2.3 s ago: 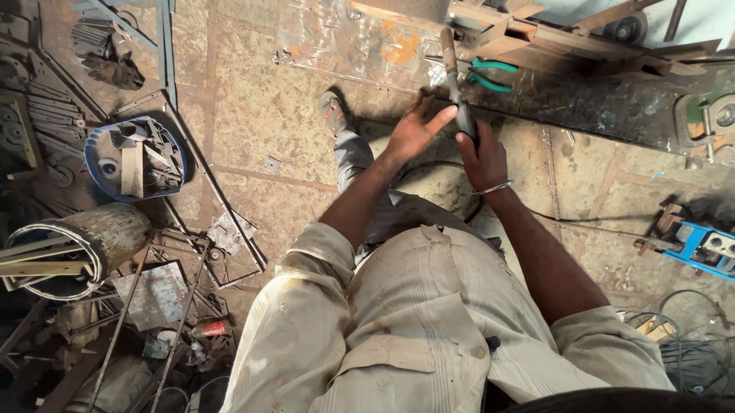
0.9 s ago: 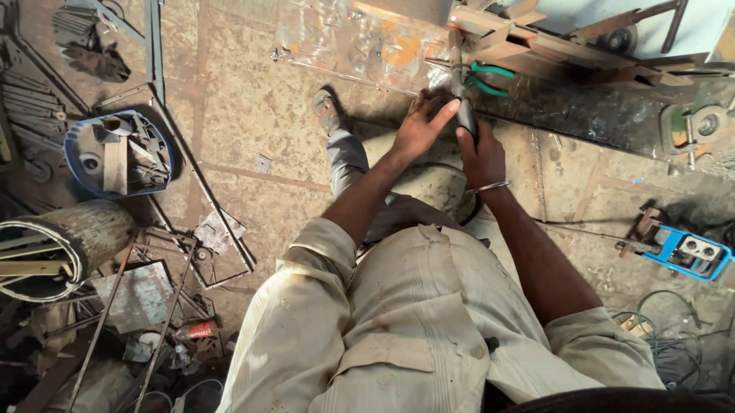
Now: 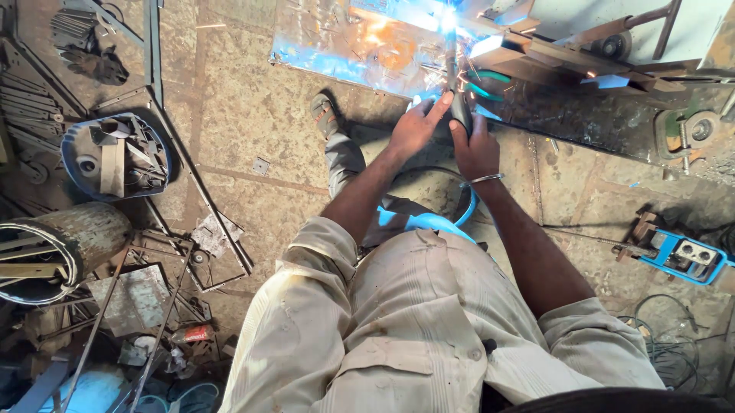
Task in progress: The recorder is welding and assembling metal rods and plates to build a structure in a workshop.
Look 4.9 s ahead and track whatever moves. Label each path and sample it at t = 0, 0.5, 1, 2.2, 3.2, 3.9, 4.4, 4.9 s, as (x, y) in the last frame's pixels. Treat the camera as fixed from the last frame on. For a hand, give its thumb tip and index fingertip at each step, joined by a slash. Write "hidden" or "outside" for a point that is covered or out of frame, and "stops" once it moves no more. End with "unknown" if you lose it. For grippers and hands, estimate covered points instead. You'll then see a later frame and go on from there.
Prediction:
right hand: (453, 122)/(468, 115) (453, 122)/(467, 117) (458, 124)/(467, 124) (458, 123)/(468, 119) (459, 122)/(466, 122) (458, 124)/(467, 120) (459, 125)/(462, 123) (463, 117)/(459, 131)

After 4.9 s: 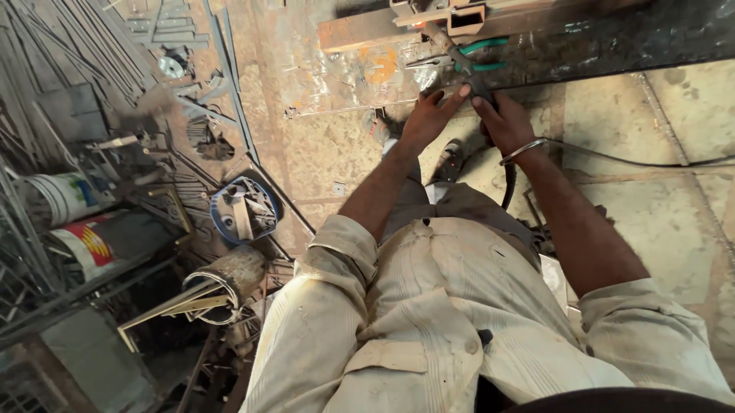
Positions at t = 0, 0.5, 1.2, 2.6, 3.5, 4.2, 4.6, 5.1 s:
MIG welding torch: (472, 77) (467, 74) (467, 74) (467, 73) (518, 86) outside outside outside
left hand: (466, 95)/(438, 96) (461, 93)/(438, 96) (461, 91)/(437, 95) (460, 90)/(447, 86) (422, 63)/(425, 67) (391, 18)/(395, 1) outside outside
right hand: (474, 99)/(481, 112) (469, 95)/(478, 111) (470, 95)/(480, 105) (470, 95)/(479, 96) (532, 106)/(528, 119) outside outside outside

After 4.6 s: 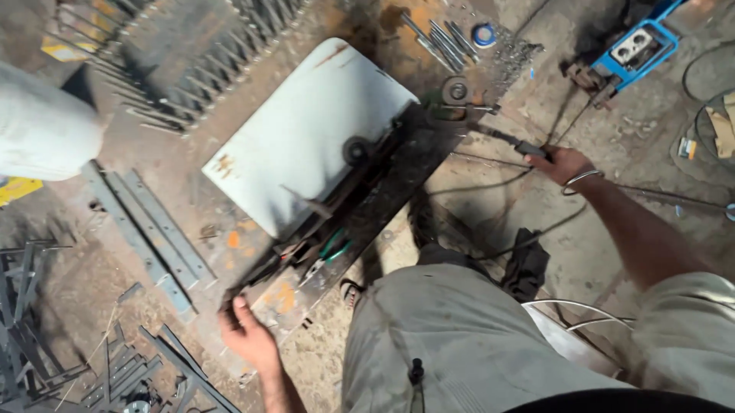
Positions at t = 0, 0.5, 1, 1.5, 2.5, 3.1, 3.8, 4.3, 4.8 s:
MIG welding torch: (520, 146) (526, 146) (500, 131) stops
metal clamp screw with T-handle: (308, 202) (308, 202) (308, 202) (308, 202) (308, 202) (342, 198) (307, 211) stops
left hand: (238, 299)/(234, 290) (254, 274)/(253, 292) (234, 288)/(217, 293) (253, 275)/(239, 283) (261, 272)/(247, 273) (267, 274)/(250, 276) (260, 277)/(246, 282) (267, 273)/(252, 281) (230, 344)/(246, 345)
right hand: (527, 160)/(538, 157) (528, 153)/(538, 158) (509, 135)/(515, 137) (332, 187)/(323, 172) (403, 147)/(409, 130) (355, 223)/(361, 211) (406, 155)/(408, 138) (388, 147)/(387, 131) (438, 98)/(437, 92)

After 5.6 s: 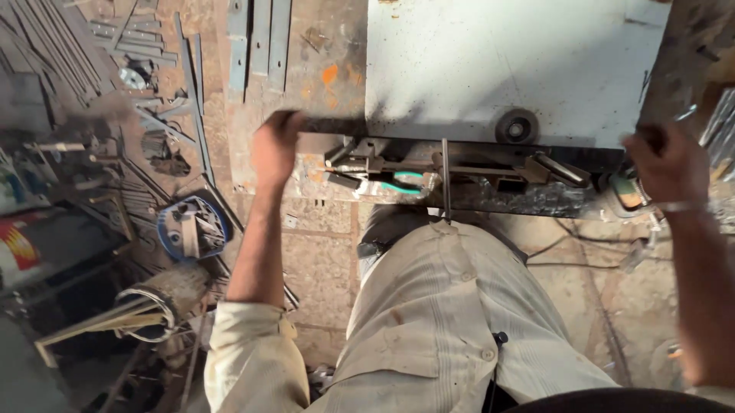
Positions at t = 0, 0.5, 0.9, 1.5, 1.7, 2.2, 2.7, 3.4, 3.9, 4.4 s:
flat steel bar with two end rods: (453, 143) (446, 130) outside outside outside outside outside (493, 15) outside (500, 12)
left hand: (301, 119)/(303, 118) (412, 147)/(412, 141) (474, 10)/(464, 4) (390, 71)/(366, 63) (383, 85)/(354, 83) (383, 82)/(352, 83) (385, 85)/(357, 81) (378, 91)/(366, 90) (391, 78)/(377, 78) (385, 102)/(364, 98)
right hand: (618, 142)/(635, 135) (471, 154)/(476, 143) (544, 7)/(550, 3) (570, 111)/(600, 67) (567, 111)/(600, 64) (561, 109)/(591, 68) (561, 112)/(591, 69) (571, 102)/(580, 104) (586, 81)/(598, 89) (579, 102)/(594, 103)

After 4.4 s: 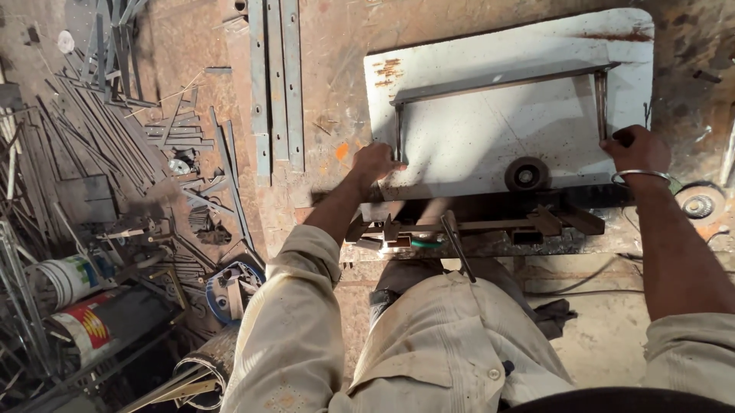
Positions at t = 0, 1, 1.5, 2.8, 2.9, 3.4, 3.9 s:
flat steel bar with two end rods: (503, 83) (485, 117) (485, 120) (498, 89) (499, 87) (503, 96) outside
left hand: (407, 171)/(387, 168) (377, 89)/(377, 94) (379, 78)/(377, 83) (388, 109)/(372, 111) (388, 108)/(373, 110) (395, 108)/(378, 104) (440, 110)/(429, 101)
right hand: (601, 143)/(618, 141) (651, 61)/(660, 59) (656, 55)/(664, 51) (609, 90)/(618, 76) (609, 88)/(620, 74) (643, 75)/(654, 62) outside

